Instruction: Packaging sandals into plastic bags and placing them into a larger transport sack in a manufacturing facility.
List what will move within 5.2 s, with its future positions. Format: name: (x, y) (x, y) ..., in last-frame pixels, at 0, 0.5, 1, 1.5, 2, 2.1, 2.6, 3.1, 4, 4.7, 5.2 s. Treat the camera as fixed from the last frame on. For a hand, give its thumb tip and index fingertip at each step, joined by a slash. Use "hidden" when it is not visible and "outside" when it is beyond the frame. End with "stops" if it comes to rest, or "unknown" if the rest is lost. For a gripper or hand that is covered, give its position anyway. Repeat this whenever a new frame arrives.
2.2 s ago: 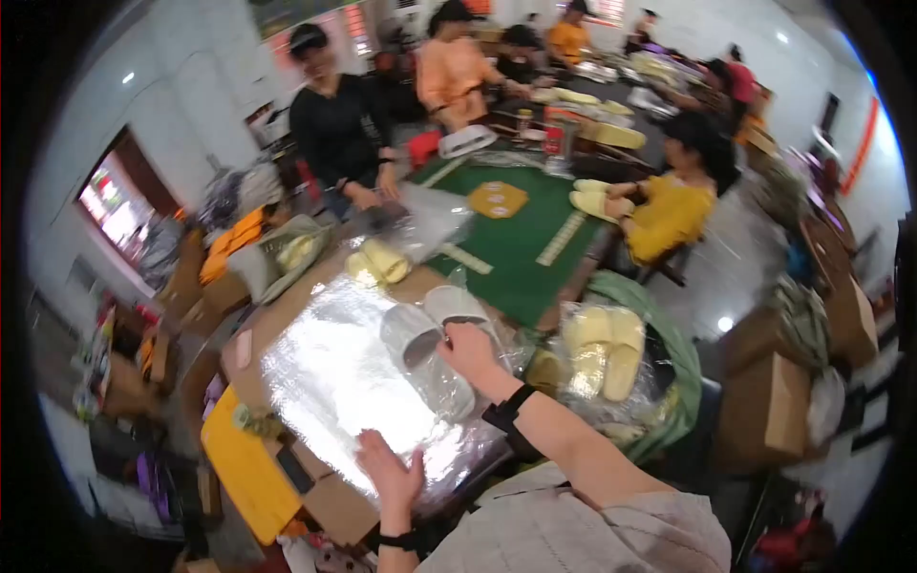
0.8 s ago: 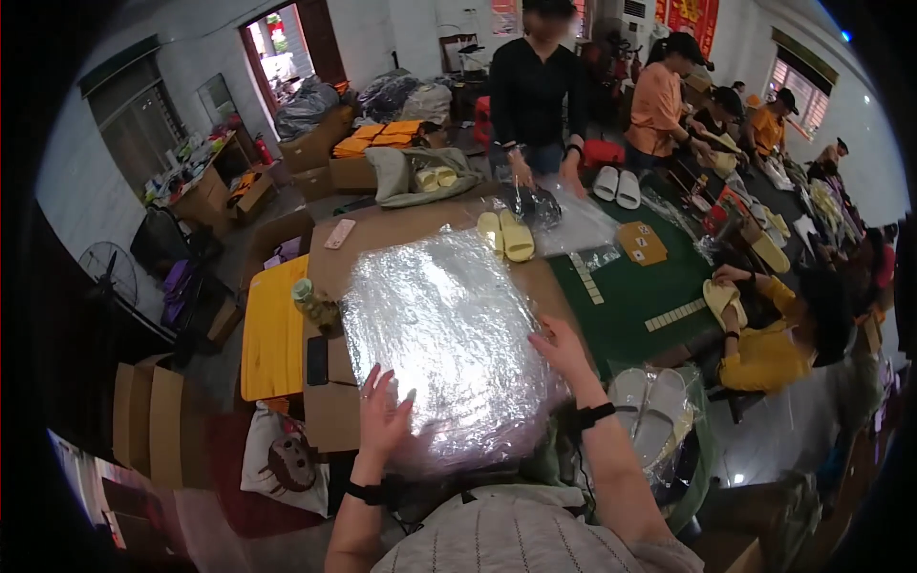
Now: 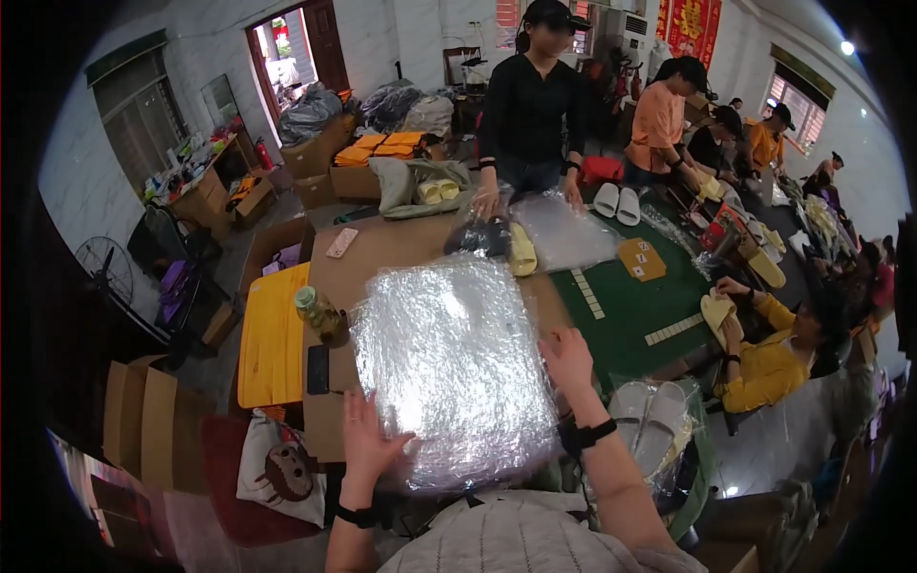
bagged pair of gray sandals: (646, 424) (646, 424) (646, 424) (646, 424) (646, 424) (646, 424) (646, 424) (646, 424) (646, 419) (626, 431) (626, 431)
pair of yellow sandals: (719, 315) (719, 315) (719, 315) (719, 315) (719, 315) (719, 315) (719, 315) (719, 315) (719, 315) (610, 325) (596, 333)
left hand: (407, 432)/(374, 395) (452, 472)/(425, 414) (385, 405)/(360, 384) (379, 404)/(359, 391) (411, 411)/(376, 390) (411, 415)/(374, 396) (460, 446)/(451, 411) (457, 431)/(462, 399) (459, 429)/(458, 402) (454, 431)/(452, 407) (462, 432)/(457, 411)
right hand: (543, 343)/(555, 332) (546, 412)/(545, 402) (531, 371)/(538, 366) (522, 352)/(540, 331) (528, 369)/(535, 341) (524, 364)/(533, 336) (532, 400)/(534, 376) (552, 413)/(555, 398) (615, 435)/(634, 437) (602, 358)/(617, 339) (593, 342)/(594, 338)

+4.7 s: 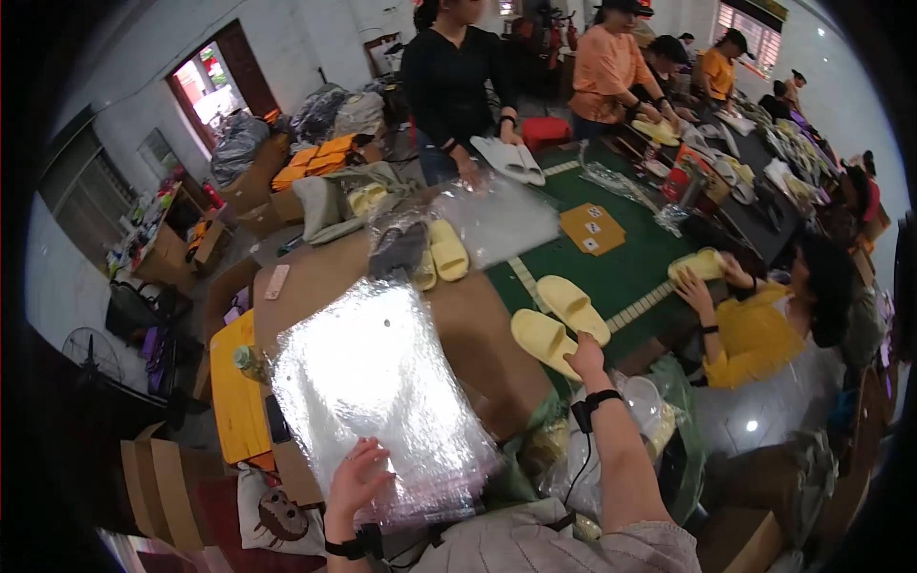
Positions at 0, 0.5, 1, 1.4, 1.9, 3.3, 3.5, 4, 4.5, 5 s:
pair of yellow sandals: (560, 327) (550, 332) (549, 355) (507, 477) (425, 536) (387, 441) (380, 393) (379, 397) (379, 397) (373, 403)
clear plastic bag: hidden hidden hidden (374, 404) (373, 404) (353, 440) (351, 436) (378, 418) (392, 408) (380, 411)
left hand: (390, 478)/(384, 454) (397, 479)/(390, 457) (394, 467)/(391, 451) (412, 485)/(401, 450) (382, 453)/(391, 434) (391, 520)/(407, 497) (378, 523)/(395, 505) (332, 485)/(331, 478) (346, 481)/(350, 480) (322, 476)/(324, 469)
right hand: (565, 357)/(580, 332) (556, 337)/(557, 332) (576, 349)/(577, 341) (556, 455)/(565, 437) (493, 526)/(495, 513) (404, 445)/(416, 441) (384, 401)/(400, 396) (474, 503)/(477, 497) (485, 453)/(490, 446) (486, 436)/(484, 428)

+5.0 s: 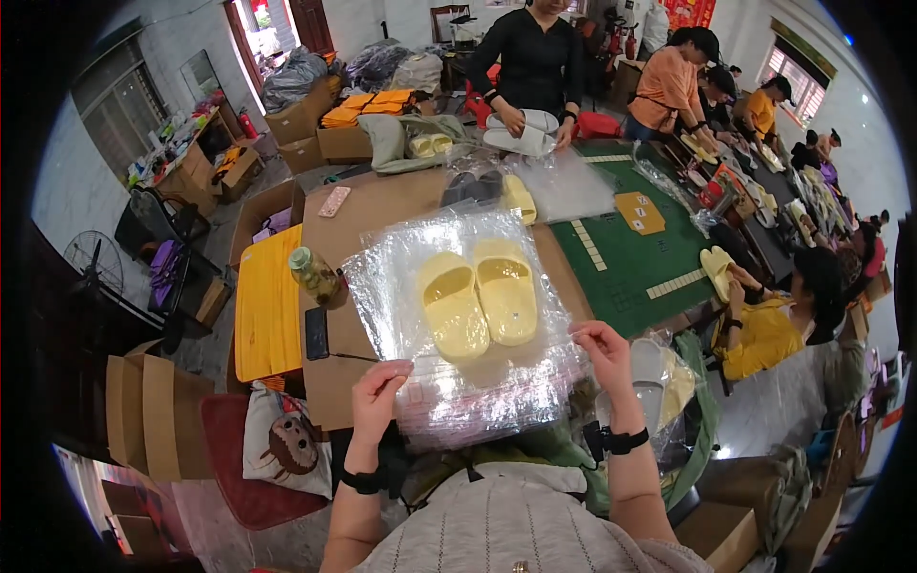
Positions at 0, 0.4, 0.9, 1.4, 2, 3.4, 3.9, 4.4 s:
left hand: (401, 376)/(406, 369) (402, 389)/(397, 365) (465, 383)/(448, 342) (464, 382)/(445, 343) (465, 382)/(447, 345) (459, 381)/(442, 342) stops
right hand: (580, 338)/(578, 332) (581, 355)/(585, 338) (504, 366)/(532, 322) (499, 351)/(530, 306) (475, 322)/(495, 307) stops

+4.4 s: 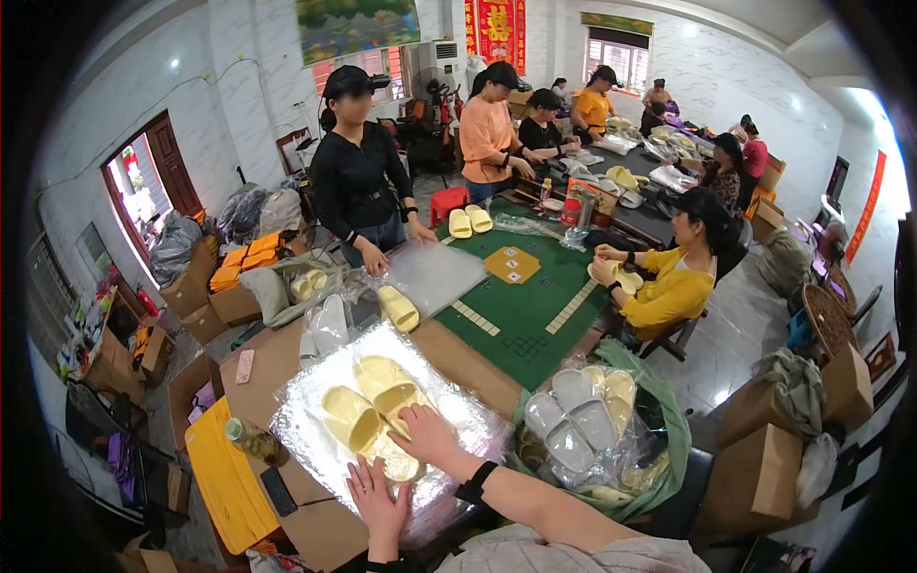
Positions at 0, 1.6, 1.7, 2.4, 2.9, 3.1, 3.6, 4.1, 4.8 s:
pair of yellow sandals: (378, 413) (378, 413) (378, 413) (379, 412) (412, 414) (456, 414) (619, 425) (617, 430) (624, 413)
pair of yellow sandals: (616, 276) (616, 276) (616, 276) (616, 276) (616, 276) (616, 276) (616, 276) (616, 276) (526, 345)
clear plastic bag: (383, 420) (383, 420) (383, 420) (384, 417) (415, 419) (458, 419) (619, 429) (617, 432) (624, 413)
left hand: (407, 486)/(377, 460) (408, 485)/(379, 460) (408, 485)/(379, 460) (416, 485)/(377, 458) (425, 491)/(365, 462) (404, 492)/(356, 464) (395, 494)/(357, 466) (396, 491)/(356, 468) (406, 497)/(367, 477)
right hand: (393, 433)/(404, 418) (394, 432)/(406, 417) (394, 432)/(406, 417) (373, 417)/(385, 405) (413, 413)/(420, 409) (465, 415)/(472, 412) (624, 429)/(631, 438) (607, 436)/(623, 432) (522, 358)/(533, 344)

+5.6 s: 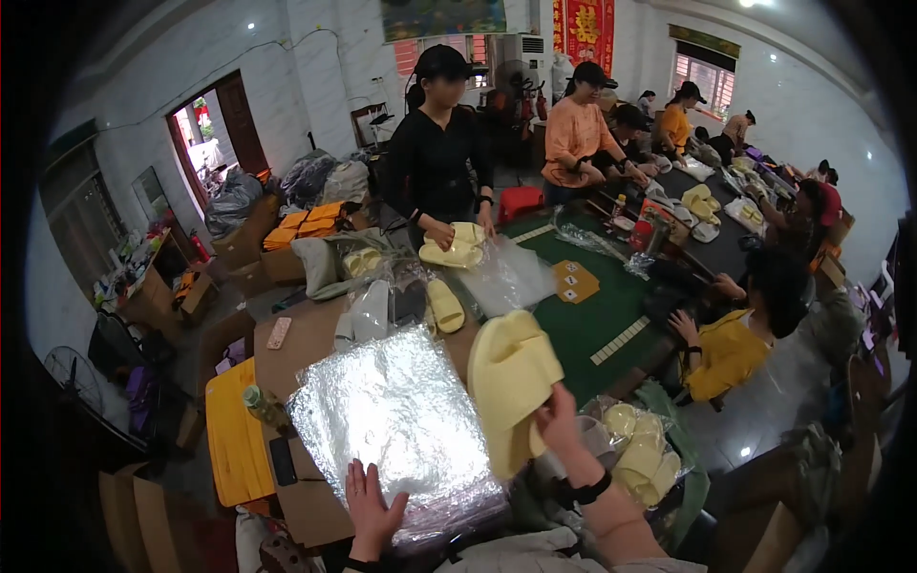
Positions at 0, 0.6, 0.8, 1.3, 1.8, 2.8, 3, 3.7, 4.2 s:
pair of yellow sandals: (516, 387) (521, 436) (560, 459) (557, 474) (483, 509) (396, 424) stops
left hand: (407, 497)/(374, 469) (412, 496)/(373, 461) (406, 507)/(379, 463) (414, 497)/(413, 475) (413, 474)/(413, 457) (398, 506)/(396, 480) (361, 512)/(358, 486) (363, 518)/(365, 514) (355, 490)/(354, 493)
right hand: (529, 399)/(532, 385) (526, 434)/(539, 440) (572, 457)/(580, 462) (568, 476)/(576, 478) (496, 518)/(509, 514) (398, 440)/(409, 428) (453, 492)/(451, 483) (497, 472)/(494, 467) (482, 439)/(491, 440)

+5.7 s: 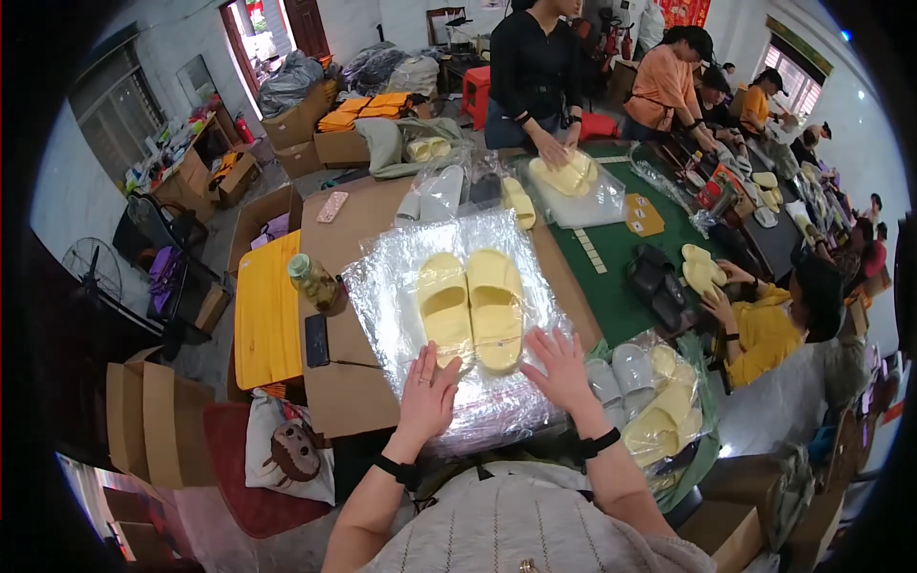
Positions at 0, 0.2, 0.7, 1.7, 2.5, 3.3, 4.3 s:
pair of yellow sandals: (471, 309) (471, 309) (466, 306) (600, 331) (665, 404) (678, 383) (678, 383)
pair of black sandals: (659, 286) (659, 286) (659, 286) (659, 286) (659, 286) (649, 273) (605, 294)
clear plastic bag: (473, 318) (467, 319) (464, 315) (605, 335) (666, 406) (678, 383) (678, 383)
left hand: (453, 388)/(458, 361) (452, 387)/(457, 360) (456, 388)/(459, 360) (445, 389)/(446, 360) (441, 390)/(446, 363) (439, 396)/(440, 368) (451, 395)/(451, 367)
right hand: (523, 370)/(532, 336) (518, 359)/(533, 323) (459, 305)/(486, 305) (599, 326)/(604, 335) (664, 399)/(668, 408) (629, 314)/(639, 311) (610, 317)/(610, 305)

